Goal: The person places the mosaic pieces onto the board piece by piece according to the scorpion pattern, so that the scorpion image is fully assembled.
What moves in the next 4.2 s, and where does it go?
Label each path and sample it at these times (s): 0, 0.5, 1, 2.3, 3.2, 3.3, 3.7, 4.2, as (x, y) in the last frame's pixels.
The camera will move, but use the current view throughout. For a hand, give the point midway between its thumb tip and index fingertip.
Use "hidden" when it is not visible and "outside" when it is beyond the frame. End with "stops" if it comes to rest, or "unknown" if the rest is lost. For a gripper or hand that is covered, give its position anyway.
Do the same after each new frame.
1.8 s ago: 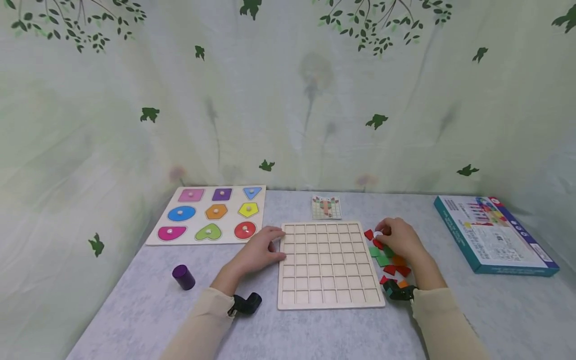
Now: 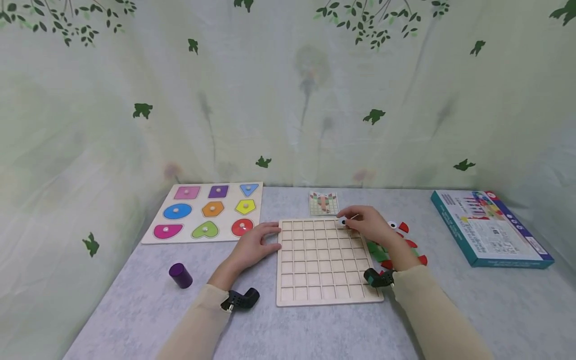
white eye tile: (342, 222) (324, 221) (311, 223) stops
right hand: (332, 220) (314, 218) (301, 219) (300, 221) (302, 220) (303, 221) (317, 219) (348, 212)

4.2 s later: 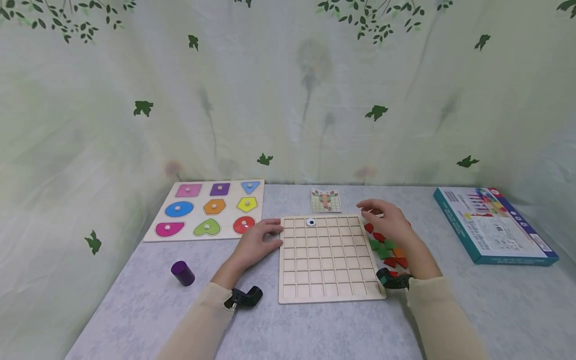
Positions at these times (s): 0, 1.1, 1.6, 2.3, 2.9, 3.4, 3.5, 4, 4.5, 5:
white eye tile: (395, 222) (395, 222) (396, 221) (393, 217) (378, 214) (362, 215) (359, 216) (344, 220) (335, 221) (333, 221)
right hand: (350, 209) (385, 221) (385, 220) (384, 213) (368, 210) (353, 214) (349, 215) (336, 220) (326, 221) (325, 220)

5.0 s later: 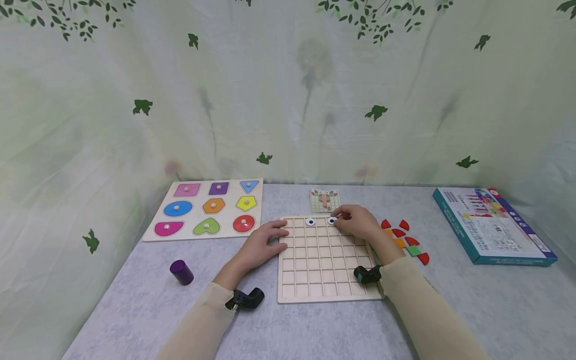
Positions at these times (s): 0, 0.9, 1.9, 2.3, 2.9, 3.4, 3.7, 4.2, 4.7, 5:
red quarter-circle tile: (385, 224) (385, 224) (385, 224) (385, 224) (385, 224) (385, 223) (385, 223) (381, 218) (371, 216) (361, 219)
right hand: (324, 220) (324, 221) (348, 214) (371, 212) (374, 223) (374, 224) (373, 223) (371, 216) (360, 212) (350, 214)

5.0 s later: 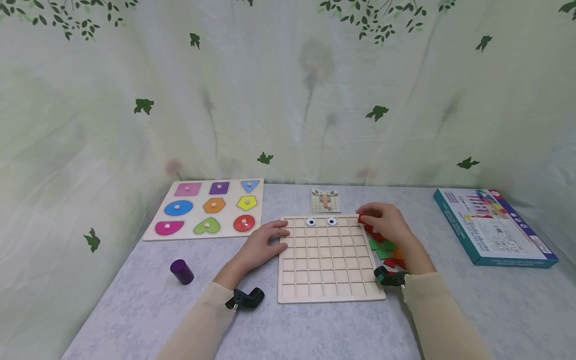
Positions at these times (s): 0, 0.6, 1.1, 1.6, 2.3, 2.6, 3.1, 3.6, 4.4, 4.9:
red quarter-circle tile: (362, 219) (333, 219) (314, 219) (303, 219) (300, 221) stops
right hand: (351, 214) (322, 216) (305, 213) (293, 213) (288, 216) (289, 217) (288, 218) (291, 217) (329, 211) (359, 210)

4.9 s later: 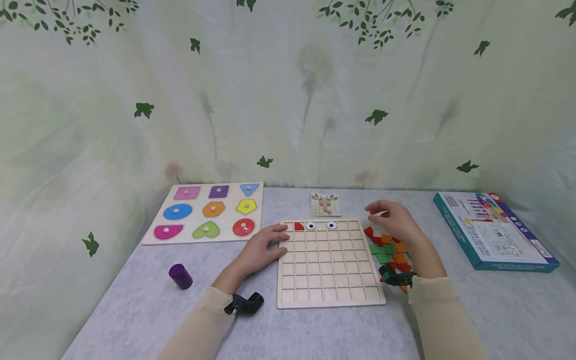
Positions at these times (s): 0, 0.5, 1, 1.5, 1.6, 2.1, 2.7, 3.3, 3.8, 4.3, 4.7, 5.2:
red quarter-circle tile: (369, 232) (369, 232) (368, 231) (369, 232) (369, 231) (366, 226) (361, 216) (349, 223) (343, 225) stops
right hand: (358, 214) (361, 227) (360, 229) (360, 231) (360, 231) (356, 228) (349, 216) (341, 217) (336, 220) (336, 222) stops

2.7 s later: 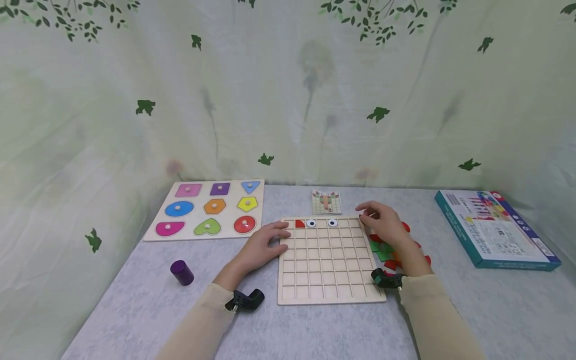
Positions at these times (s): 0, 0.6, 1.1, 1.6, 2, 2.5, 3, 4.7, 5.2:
red quarter-circle tile: (362, 214) (350, 220) (344, 223) stops
right hand: (350, 213) (341, 214) (337, 218) (337, 220) (337, 220) (339, 224) (345, 222) (391, 222) (386, 218)

